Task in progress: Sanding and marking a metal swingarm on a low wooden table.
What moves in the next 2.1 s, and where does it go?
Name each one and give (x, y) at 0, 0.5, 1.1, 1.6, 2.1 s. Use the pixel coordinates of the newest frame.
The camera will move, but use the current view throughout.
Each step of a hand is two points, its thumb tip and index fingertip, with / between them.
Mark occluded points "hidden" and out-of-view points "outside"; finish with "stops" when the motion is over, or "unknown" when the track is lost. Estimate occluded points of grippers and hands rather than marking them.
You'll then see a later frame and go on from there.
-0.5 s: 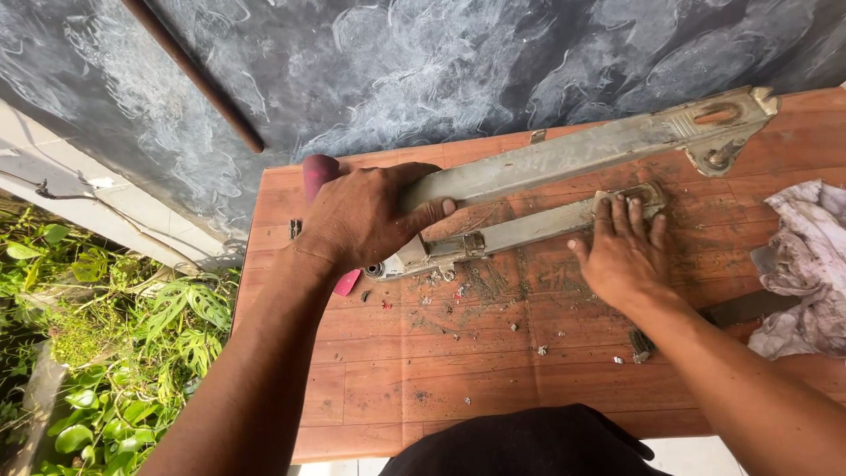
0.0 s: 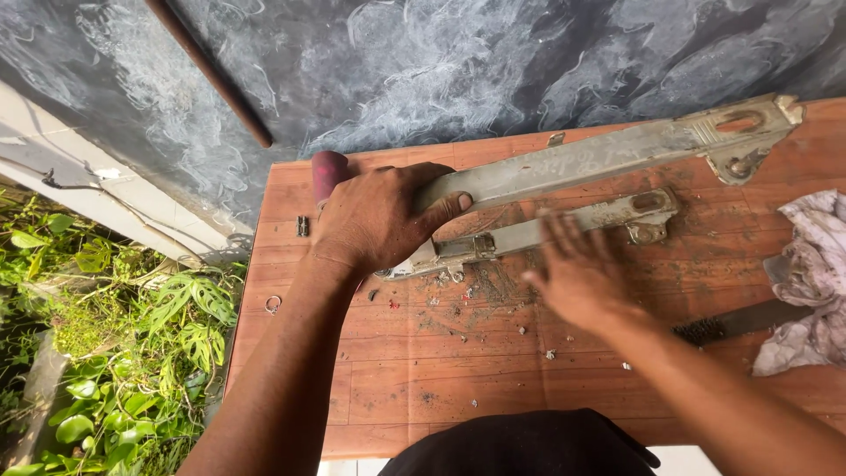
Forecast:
small piece of sandpaper: (555, 219) (535, 227) (591, 216) (648, 192) (646, 197)
left hand: (464, 201)/(447, 185) (463, 198)/(446, 186) (467, 201)/(445, 188) (465, 223)/(439, 188) (461, 229)/(436, 190)
right hand: (526, 266)/(542, 218) (514, 279)/(526, 229) (542, 249)/(571, 209) (599, 216)/(636, 181) (605, 230)/(631, 196)

